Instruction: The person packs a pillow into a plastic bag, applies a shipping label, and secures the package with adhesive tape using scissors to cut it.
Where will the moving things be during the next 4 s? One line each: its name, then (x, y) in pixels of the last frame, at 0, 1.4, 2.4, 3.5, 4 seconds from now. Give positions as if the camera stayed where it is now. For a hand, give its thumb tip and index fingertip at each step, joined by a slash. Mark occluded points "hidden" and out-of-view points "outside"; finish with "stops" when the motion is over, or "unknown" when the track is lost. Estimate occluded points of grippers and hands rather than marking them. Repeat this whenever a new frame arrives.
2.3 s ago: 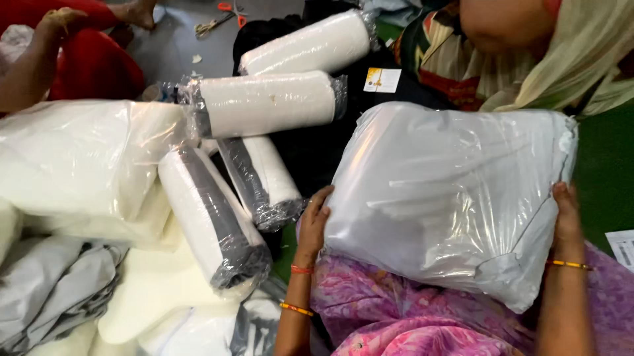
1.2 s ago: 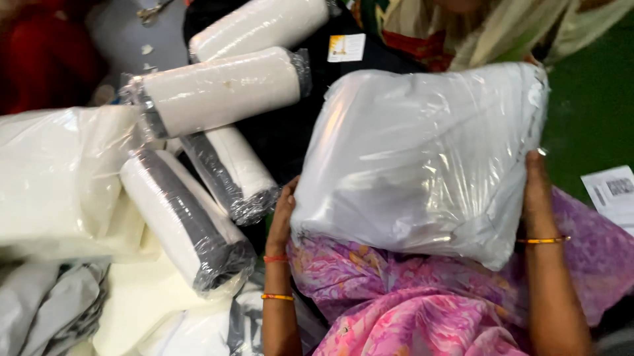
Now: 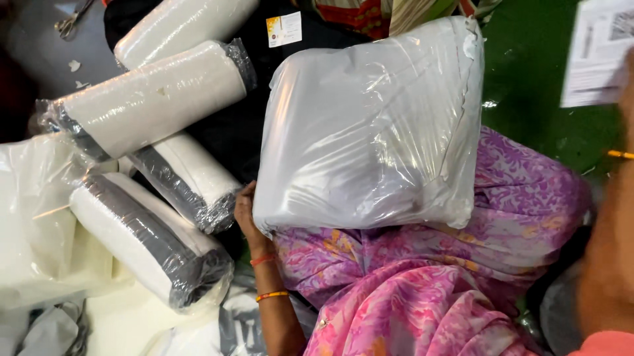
grey pillow in plastic bag: (371, 133) (383, 131) (387, 138) (397, 124) (396, 123)
white shipping label with QR code: hidden (402, 179) (422, 164) stops
left hand: (241, 197)/(252, 186) (302, 198)/(298, 189) (279, 186)/(261, 180) (286, 94)/(283, 95) (288, 94)/(283, 96)

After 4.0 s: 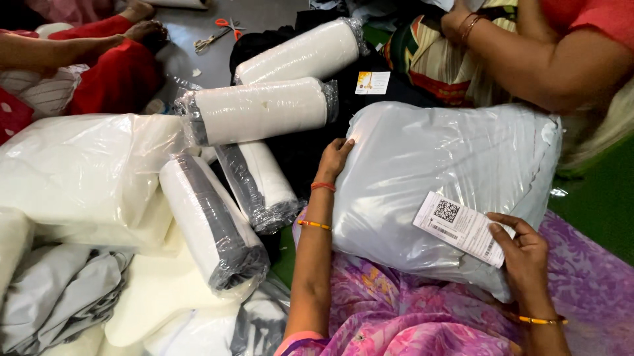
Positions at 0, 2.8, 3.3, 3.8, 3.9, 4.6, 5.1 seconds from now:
grey pillow in plastic bag: (444, 190) (442, 198) (440, 194) (444, 189) (445, 187) (447, 180) (433, 177)
white shipping label with QR code: (464, 229) (354, 185) (352, 183) (351, 181) (351, 180) (354, 182) (406, 243)
left hand: (353, 141)/(346, 142) (332, 186)/(332, 180) (329, 185)/(330, 180) (329, 183)/(330, 178) (329, 183)/(329, 178) (332, 185)/(332, 179) (377, 225)/(378, 207)
right hand: (493, 226)/(490, 217) (335, 15)/(339, 8) (456, 125)/(453, 117) (499, 195)/(501, 190) (494, 197)/(496, 192) (479, 203)/(488, 186) (431, 238)/(424, 224)

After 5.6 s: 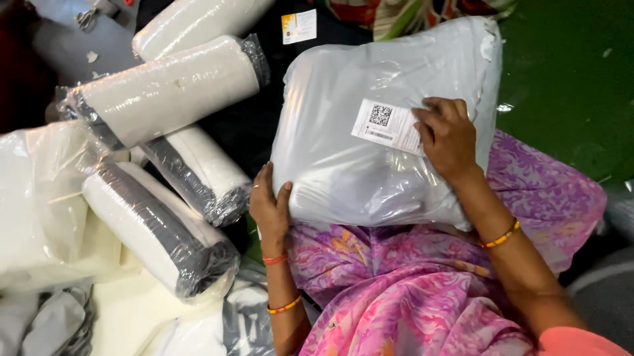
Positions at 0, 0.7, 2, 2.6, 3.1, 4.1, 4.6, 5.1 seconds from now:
grey pillow in plastic bag: (386, 129) (395, 138) (401, 136) (401, 134) (405, 137) (403, 129) (400, 130) (403, 138)
left hand: (288, 181)/(268, 163) (273, 158)/(273, 150) (279, 150)/(298, 152) (283, 150)/(300, 157) (280, 152)/(298, 157) (280, 147)/(294, 150) (276, 144)/(290, 148) (281, 148)/(291, 147)
right hand: (416, 127)/(415, 114) (484, 116)/(514, 92) (504, 157)/(482, 147) (505, 160)/(485, 141) (506, 158)/(485, 146) (567, 314)/(531, 311) unknown

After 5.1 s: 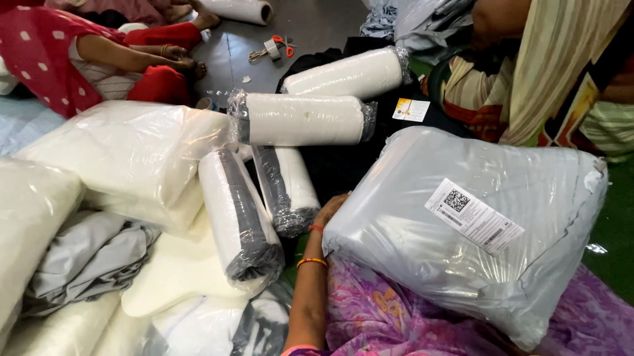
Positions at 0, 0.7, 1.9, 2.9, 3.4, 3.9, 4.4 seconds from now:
grey pillow in plastic bag: (466, 227) (464, 215) (468, 218) (465, 217) stops
white shipping label with QR code: (474, 217) (460, 218) (459, 219) (461, 214) (458, 214) (464, 205) (453, 215)
right hand: outside/(519, 335) (445, 233)/(470, 202) (447, 236)/(466, 207) (449, 233)/(465, 209) (446, 235)/(458, 208) (482, 193)/(496, 168) (421, 226)/(427, 190)

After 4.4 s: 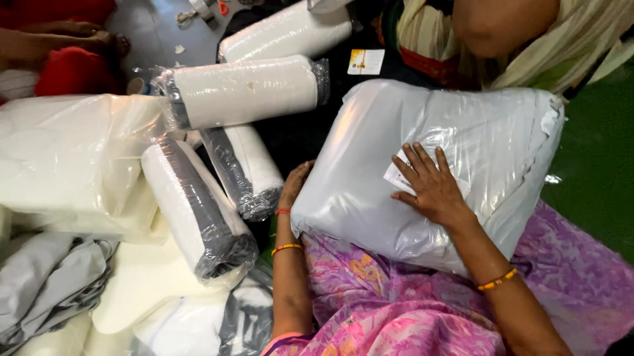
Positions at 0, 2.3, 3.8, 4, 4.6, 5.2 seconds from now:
grey pillow in plastic bag: (431, 176) (427, 177) (429, 171) (429, 175) (407, 173) (417, 184)
white shipping label with QR code: (424, 181) (566, 184) hidden hidden (578, 195) (578, 195)
left hand: (308, 161)/(319, 161) (308, 160)/(316, 159) (307, 164)/(327, 165) (313, 173)/(326, 173) (299, 191)/(283, 175) (366, 123)/(344, 105)
right hand: (392, 197)/(396, 157) (587, 173)/(593, 171) unknown

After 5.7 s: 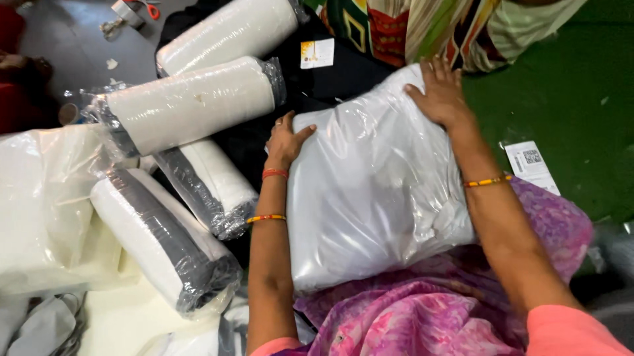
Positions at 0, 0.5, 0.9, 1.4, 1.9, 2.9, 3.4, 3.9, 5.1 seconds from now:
roll of clear adhesive tape: hidden hidden hidden hidden hidden hidden (343, 55) (351, 60) (398, 187)
left hand: (314, 128)/(292, 111) (311, 124)/(293, 108) (308, 124)/(291, 109) (309, 123)/(291, 108) (306, 123)/(290, 109) (192, 76)/(174, 68) (332, 120)/(321, 112) (332, 120)/(315, 109) (360, 187)/(376, 160)
right hand: (411, 85)/(427, 61) (352, 191)/(359, 152) (418, 167)/(450, 124) (390, 217)/(411, 172) (437, 157)/(458, 120) (431, 162)/(457, 121) (374, 145)/(375, 118) (345, 81)/(347, 69) (402, 220)/(407, 163)

